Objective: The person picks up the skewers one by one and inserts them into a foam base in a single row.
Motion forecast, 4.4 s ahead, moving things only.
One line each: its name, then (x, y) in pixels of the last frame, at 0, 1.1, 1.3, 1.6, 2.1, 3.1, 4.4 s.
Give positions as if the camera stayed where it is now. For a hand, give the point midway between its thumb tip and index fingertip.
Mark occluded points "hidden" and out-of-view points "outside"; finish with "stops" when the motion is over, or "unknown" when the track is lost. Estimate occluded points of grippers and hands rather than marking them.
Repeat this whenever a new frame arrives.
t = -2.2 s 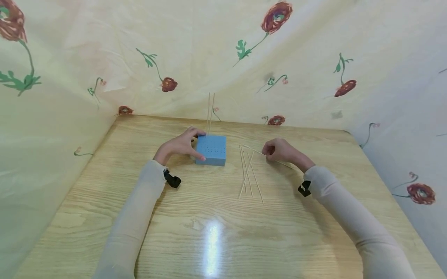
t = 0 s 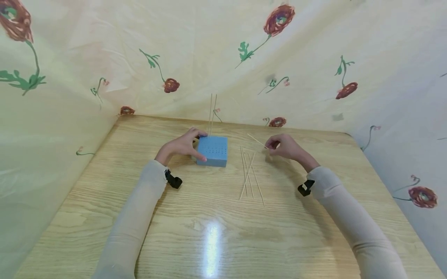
thin wooden skewer: (267, 148) (259, 138) (257, 136) (255, 130) (250, 124) (238, 110) (224, 111)
right hand: (276, 150) (267, 139) (265, 138) (263, 134) (258, 127) (243, 113) (229, 115)

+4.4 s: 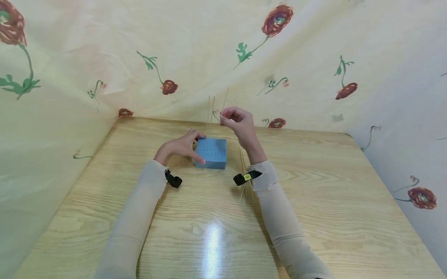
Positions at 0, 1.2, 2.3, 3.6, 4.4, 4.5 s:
thin wooden skewer: (223, 112) (215, 117) stops

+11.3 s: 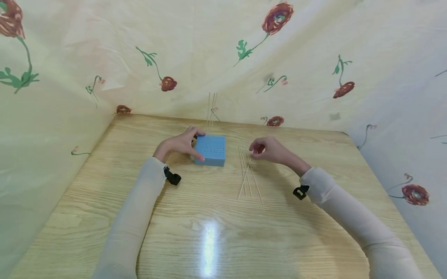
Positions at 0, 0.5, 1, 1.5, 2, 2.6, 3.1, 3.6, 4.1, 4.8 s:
thin wooden skewer: (254, 179) (254, 179) (261, 167) (266, 163) (271, 162) (273, 159) (273, 160) (274, 160) (272, 161) (269, 159)
right hand: (259, 154) (259, 166) (257, 164) (266, 160) (272, 158) (275, 158) (278, 159) (278, 161) (276, 162) (275, 158)

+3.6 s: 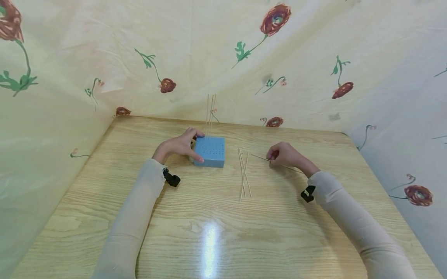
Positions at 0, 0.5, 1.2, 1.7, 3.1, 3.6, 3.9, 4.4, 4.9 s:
thin wooden skewer: (273, 161) (271, 161) (268, 159) (265, 155) (251, 135) (244, 130) (237, 127) (228, 118) (226, 112)
right hand: (277, 162) (276, 163) (274, 159) (271, 157) (259, 138) (250, 132) (243, 127) (234, 119) (233, 113)

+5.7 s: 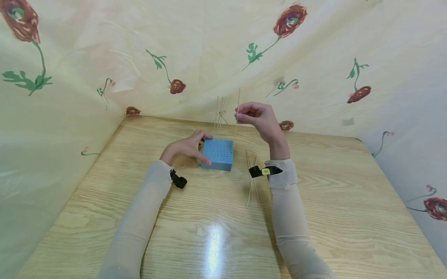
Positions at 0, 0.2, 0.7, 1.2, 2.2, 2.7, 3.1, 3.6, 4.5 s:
thin wooden skewer: (237, 112) (237, 112) (233, 112) (229, 113) (227, 114) stops
right hand: (244, 114) (243, 115) (239, 114) (236, 113) stops

